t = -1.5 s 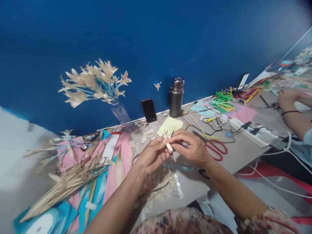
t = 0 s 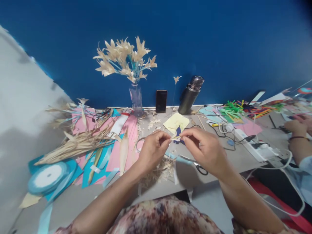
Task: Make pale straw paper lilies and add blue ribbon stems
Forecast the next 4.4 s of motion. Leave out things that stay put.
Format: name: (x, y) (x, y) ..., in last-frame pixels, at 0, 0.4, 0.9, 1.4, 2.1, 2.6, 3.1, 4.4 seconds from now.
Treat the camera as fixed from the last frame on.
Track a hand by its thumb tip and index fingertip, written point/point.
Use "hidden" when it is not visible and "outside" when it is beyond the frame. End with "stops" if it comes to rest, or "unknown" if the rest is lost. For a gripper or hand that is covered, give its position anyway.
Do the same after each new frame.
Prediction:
small pale straw lily: (175, 137) (172, 136) (173, 135) (173, 136) (172, 137) (166, 138) (167, 141) (172, 144)
left hand: (169, 141)/(172, 143) (167, 139)/(170, 142) (170, 140)/(172, 143) (169, 141)/(173, 143) (175, 142)/(169, 142) (168, 144)/(166, 145) (167, 146)/(167, 144) (170, 146)/(169, 149)
right hand: (186, 137)/(181, 139) (180, 138)/(175, 137) (178, 137)/(177, 140) (179, 137)/(178, 140) (177, 138)/(176, 141) (172, 145)/(173, 145) (172, 147)/(169, 134) (172, 146)/(171, 138)

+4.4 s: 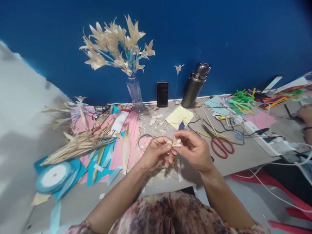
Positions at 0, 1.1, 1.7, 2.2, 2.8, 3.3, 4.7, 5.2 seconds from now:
small pale straw lily: (175, 143) (169, 140) (170, 142) (167, 143) (169, 141) (171, 140) (179, 144) (174, 142)
right hand: (175, 146)/(173, 137) (173, 145)/(171, 143) (175, 144)/(171, 146) (174, 147)/(170, 150) (177, 145)/(173, 148) (178, 143)/(175, 146) (180, 150)/(181, 150) (178, 151)/(177, 149)

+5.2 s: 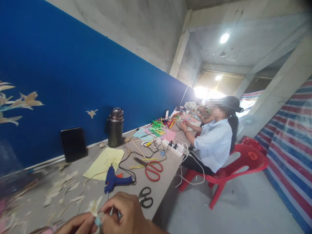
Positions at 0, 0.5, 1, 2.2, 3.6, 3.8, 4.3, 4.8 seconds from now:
small pale straw lily: (95, 209) (74, 197) (69, 199) (72, 212) (75, 220) (76, 218) (71, 222) (74, 229)
right hand: (103, 220)/(101, 217) (90, 208)/(99, 211) (70, 205)/(75, 203) (75, 216)/(79, 216) (81, 220)/(80, 221) (79, 218)/(81, 219) (69, 227)/(74, 224) (86, 213)/(87, 216)

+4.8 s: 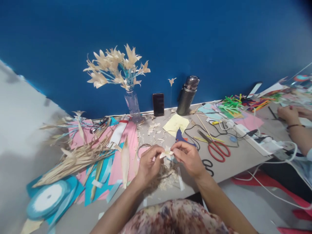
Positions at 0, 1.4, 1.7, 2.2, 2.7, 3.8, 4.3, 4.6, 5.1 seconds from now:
small pale straw lily: (167, 154) (164, 148) (164, 150) (166, 152) (160, 150) (145, 147) (145, 145) (127, 147) (120, 152)
small pale straw petal: hidden hidden hidden hidden hidden (157, 129) (156, 141) (159, 140) (144, 150)
left hand: (161, 154)/(165, 157) (167, 150)/(163, 156) (166, 151)/(164, 155) (168, 151)/(166, 154) (162, 149)/(160, 152) (147, 149)/(143, 154) (150, 149)/(148, 153) (135, 152)/(134, 154) (125, 156)/(123, 157)
right hand: (173, 150)/(172, 151) (173, 153)/(171, 154) (172, 152)/(170, 153) (173, 154)/(168, 156) (184, 148)/(180, 149) (160, 132)/(158, 132) (156, 141)/(157, 140) (163, 143)/(161, 145) (145, 150)/(146, 153)

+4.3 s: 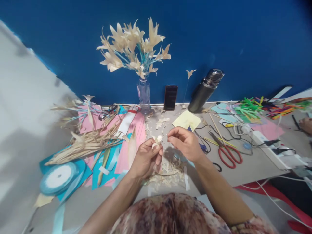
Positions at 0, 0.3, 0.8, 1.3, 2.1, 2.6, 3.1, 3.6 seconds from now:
small pale straw lily: (157, 141) (139, 142) (131, 145) (146, 145) (179, 162) (168, 149) (167, 143) (175, 120)
small pale straw petal: (168, 138) (169, 136) (151, 143) (159, 145) (179, 154) (173, 152) hidden hidden
left hand: (162, 146)/(159, 149) (148, 148)/(145, 149) (136, 150)/(133, 150) (152, 149)/(152, 151) (179, 163)/(179, 166) (172, 155)/(168, 156) (169, 143)/(166, 144) (177, 118)/(175, 117)
right hand: (169, 138)/(169, 136) (173, 140)/(171, 141) (152, 144)/(153, 147) (160, 142)/(162, 141) (179, 158)/(179, 158) (176, 153)/(176, 150) (187, 146)/(187, 143) (191, 144)/(192, 137)

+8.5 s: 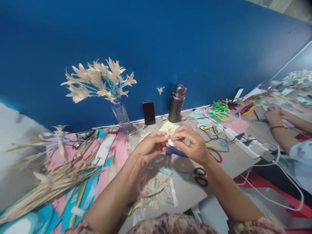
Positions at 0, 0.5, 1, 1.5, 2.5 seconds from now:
small pale straw lily: (170, 139) (172, 139) (175, 140) stops
left hand: (171, 137)/(169, 139) (177, 139)/(174, 142) (175, 141)/(174, 144) (175, 142)/(174, 144) (171, 140)/(174, 142)
right hand: (176, 140)/(172, 141) (192, 142)/(189, 144) (198, 139)/(194, 139) (199, 137)/(198, 137) (185, 141)/(184, 143)

